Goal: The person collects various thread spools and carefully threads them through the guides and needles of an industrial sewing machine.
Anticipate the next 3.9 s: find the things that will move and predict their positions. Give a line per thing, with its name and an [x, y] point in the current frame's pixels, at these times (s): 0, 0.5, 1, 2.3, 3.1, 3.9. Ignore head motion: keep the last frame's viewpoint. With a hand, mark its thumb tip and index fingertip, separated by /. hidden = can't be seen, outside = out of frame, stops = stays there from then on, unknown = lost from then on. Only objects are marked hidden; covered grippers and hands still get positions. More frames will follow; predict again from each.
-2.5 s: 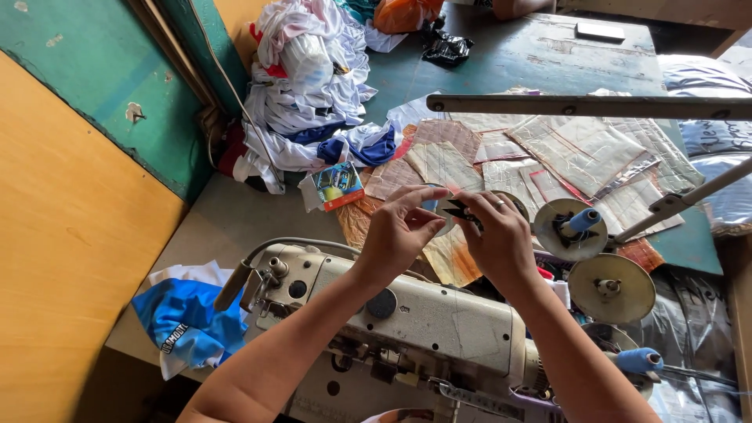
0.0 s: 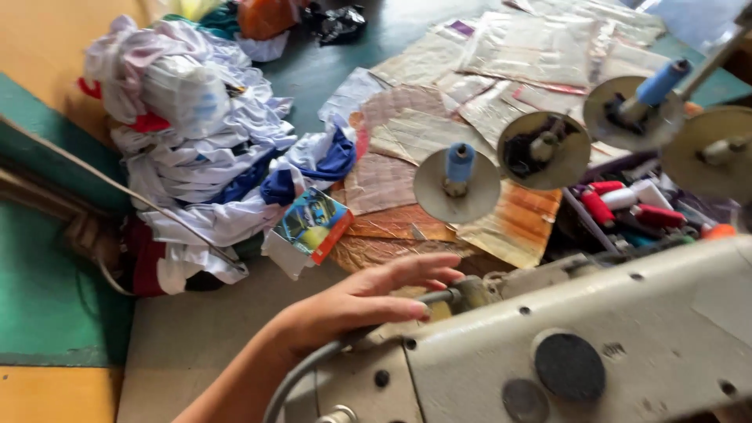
left hand: [419, 309]/[455, 257] [428, 308]/[461, 251] outside/[257, 412] outside/[303, 415] outside/[272, 392] outside

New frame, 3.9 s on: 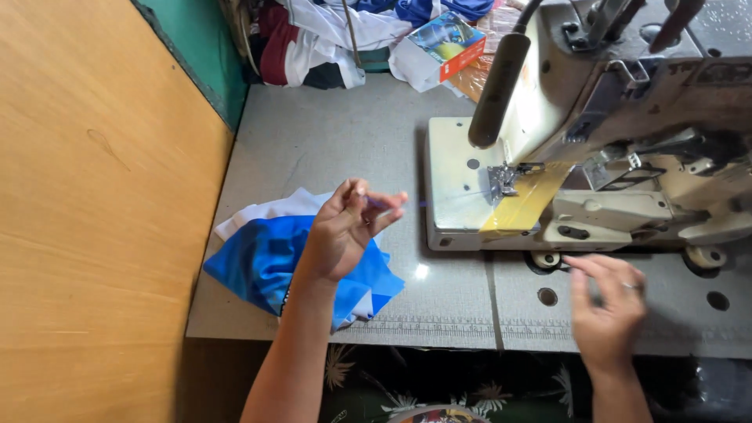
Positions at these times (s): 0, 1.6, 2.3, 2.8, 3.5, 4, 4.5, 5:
blue thread snips with black blades: [576, 262] [576, 262] [576, 262] [576, 262] [543, 270] [411, 216] [537, 285] [600, 295]
blue sewing thread: [421, 203] [458, 191] [411, 192] [381, 193] [425, 197] [458, 193] [458, 193] [489, 191]
left hand: [363, 195]/[365, 203] [384, 282]/[408, 274] [390, 266]/[404, 238] [220, 198]/[226, 171] [362, 186]/[366, 197] [364, 280]/[367, 287] unknown
right hand: [574, 268]/[567, 261] [352, 299]/[349, 295] [239, 383]/[237, 370] [589, 290]/[590, 266] [549, 274]/[542, 256] [411, 228]/[403, 207] [531, 295]/[526, 269] [514, 179]/[526, 177]

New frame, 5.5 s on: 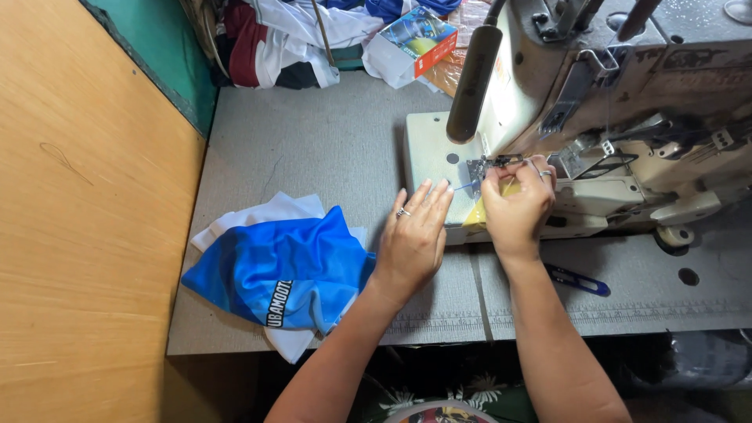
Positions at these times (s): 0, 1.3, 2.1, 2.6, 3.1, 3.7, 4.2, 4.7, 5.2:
blue thread snips with black blades: [573, 280] [573, 280] [400, 305] [439, 291] [487, 320] [533, 288] stops
blue sewing thread: [464, 186] [438, 243] [406, 269] [450, 232] [466, 245] [470, 241] [491, 232] [493, 196] [482, 184]
left hand: [446, 224]/[453, 189] [373, 336]/[388, 338] outside unknown
right hand: [495, 171]/[502, 180] [486, 337]/[474, 319] [404, 299]/[389, 282] [437, 300]/[426, 277] [481, 326]/[469, 303] [488, 195]/[488, 193] [468, 275]/[462, 275] [498, 196]/[501, 194] [492, 192]/[497, 188]

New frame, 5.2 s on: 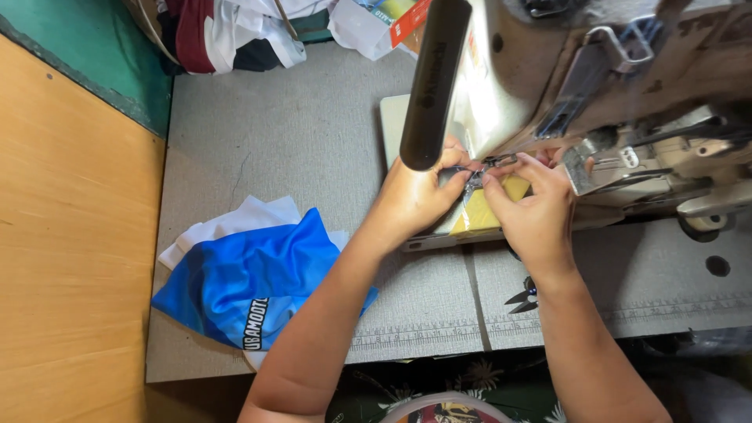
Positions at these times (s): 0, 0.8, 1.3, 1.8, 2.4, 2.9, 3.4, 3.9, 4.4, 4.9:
blue sewing thread: [479, 173] [482, 169] [481, 168] [481, 163] [418, 168] [464, 236] [501, 203] [482, 176] [478, 180] hidden
left hand: [468, 174]/[472, 167] [474, 168]/[480, 159] [473, 166]/[480, 161] [468, 152]/[467, 145] [363, 153]/[360, 143] [411, 170]/[420, 160] [458, 181]/[464, 172] [472, 174]/[478, 167] [469, 165]/[472, 154] [458, 168]/[467, 162]
right hand: [492, 183]/[497, 178] [491, 177]/[494, 174] [491, 179]/[496, 175] [502, 170]/[515, 166] [495, 182]/[484, 176] [464, 299]/[456, 294] [508, 207]/[510, 207] [490, 184]/[494, 181] [485, 182]/[493, 176] [480, 181]/[496, 176]

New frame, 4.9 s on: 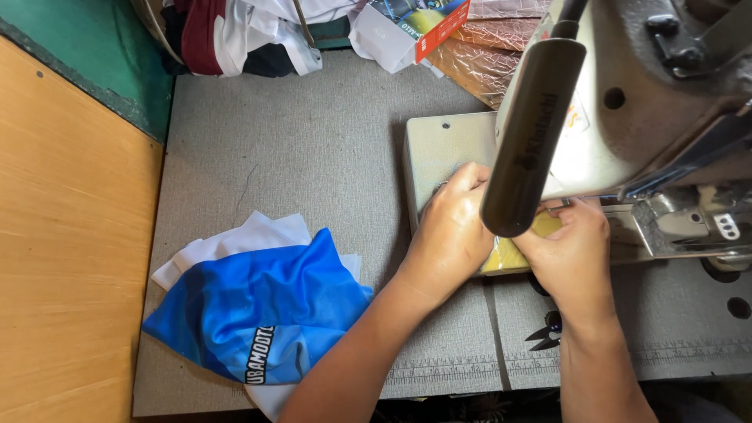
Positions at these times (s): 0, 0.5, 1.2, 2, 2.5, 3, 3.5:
left hand: [492, 203]/[502, 197] [492, 198]/[497, 201] [486, 209]/[504, 201] [503, 206]/[502, 203] [516, 206]/[502, 200] [514, 204]/[503, 198] [505, 207]/[498, 205]
right hand: [510, 215]/[527, 210] [516, 220]/[563, 247] [517, 216]/[534, 219] [542, 202]/[548, 217] [541, 199]/[545, 227] [538, 200]/[542, 220] [526, 212]/[542, 237]

